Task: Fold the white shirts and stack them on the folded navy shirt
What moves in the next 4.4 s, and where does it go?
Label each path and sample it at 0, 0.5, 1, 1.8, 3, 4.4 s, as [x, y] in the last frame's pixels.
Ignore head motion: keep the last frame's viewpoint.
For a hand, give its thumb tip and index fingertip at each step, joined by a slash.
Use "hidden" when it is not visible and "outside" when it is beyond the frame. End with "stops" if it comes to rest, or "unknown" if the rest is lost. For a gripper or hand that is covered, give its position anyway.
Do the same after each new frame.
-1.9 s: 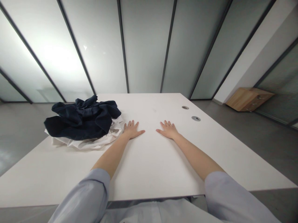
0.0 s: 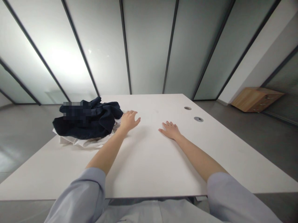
navy short-sleeved shirt: [88, 120] [89, 119] [129, 110] [160, 126] [156, 133] [157, 140]
left hand: [139, 118]/[137, 113] [106, 114]/[102, 108] [139, 108]/[143, 102] [137, 116]/[140, 112] [147, 126]/[145, 122] [150, 128]/[147, 124]

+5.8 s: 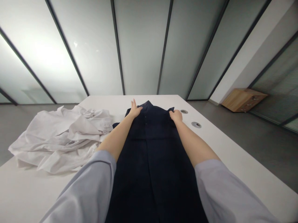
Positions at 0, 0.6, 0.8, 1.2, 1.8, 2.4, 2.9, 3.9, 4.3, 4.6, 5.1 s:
left hand: [142, 109]/[139, 103] [136, 128]/[137, 123] [124, 122]/[125, 119] [141, 127]/[138, 124] [128, 120]/[118, 120] [141, 128]/[136, 122] [135, 126]/[130, 121] unknown
right hand: [170, 113]/[170, 115] [166, 118]/[166, 114] [156, 131]/[158, 125] [156, 129]/[159, 123] unknown

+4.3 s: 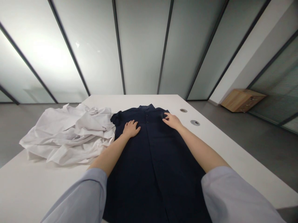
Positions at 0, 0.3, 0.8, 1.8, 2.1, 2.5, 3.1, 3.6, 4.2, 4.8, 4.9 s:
navy short-sleeved shirt: [151, 155] [151, 156] [151, 156] [150, 155] [149, 154] [150, 154] [150, 155] [151, 157] [151, 161] stops
right hand: [165, 118]/[165, 113] [160, 126]/[163, 120] [155, 126]/[157, 121] unknown

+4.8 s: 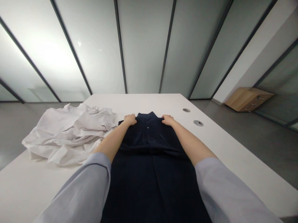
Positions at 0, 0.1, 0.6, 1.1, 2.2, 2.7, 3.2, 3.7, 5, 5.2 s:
navy short-sleeved shirt: [152, 161] [152, 160] [153, 164] [151, 159] [148, 139] [149, 135] [149, 134] [149, 132] [148, 125] [149, 124]
left hand: [134, 121]/[135, 118] [134, 119]/[135, 116] [141, 126]/[138, 123] [144, 123]/[138, 116] [147, 126]/[140, 122] [145, 126]/[139, 120] [141, 134]/[136, 129] [137, 133]/[135, 130] [144, 146]/[139, 129] [144, 141]/[142, 133]
right hand: [163, 121]/[161, 119] [164, 119]/[161, 117] [158, 126]/[159, 121] [152, 125]/[155, 119] [150, 122]/[154, 118] [154, 124]/[156, 119] [159, 133]/[160, 128] [161, 132]/[162, 131] [156, 137]/[157, 133] [155, 144]/[155, 136]

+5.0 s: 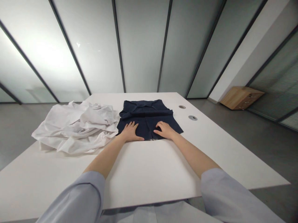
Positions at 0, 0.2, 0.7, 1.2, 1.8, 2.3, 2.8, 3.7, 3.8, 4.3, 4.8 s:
navy short-sleeved shirt: [147, 120] [147, 119] [147, 118] [147, 115] [152, 117] [149, 120] [149, 125] [146, 135] [146, 135] [150, 133] [150, 129]
left hand: [143, 139]/[138, 125] [143, 134]/[141, 128] [135, 133]/[140, 126] [126, 126]/[130, 123] [127, 114]/[131, 114] [136, 110]/[134, 106] [141, 128]/[136, 123] [132, 113]/[130, 114] [129, 113]/[128, 112] [132, 122]/[128, 118] [141, 128]/[138, 121]
right hand: [154, 130]/[155, 128] [153, 136]/[154, 130] [158, 131]/[153, 127] [169, 125]/[163, 122] [177, 111]/[172, 110] [162, 104]/[162, 101] [159, 128]/[160, 122] [155, 111]/[156, 113] [158, 110]/[158, 110] [168, 120]/[168, 117] [149, 130]/[147, 128]

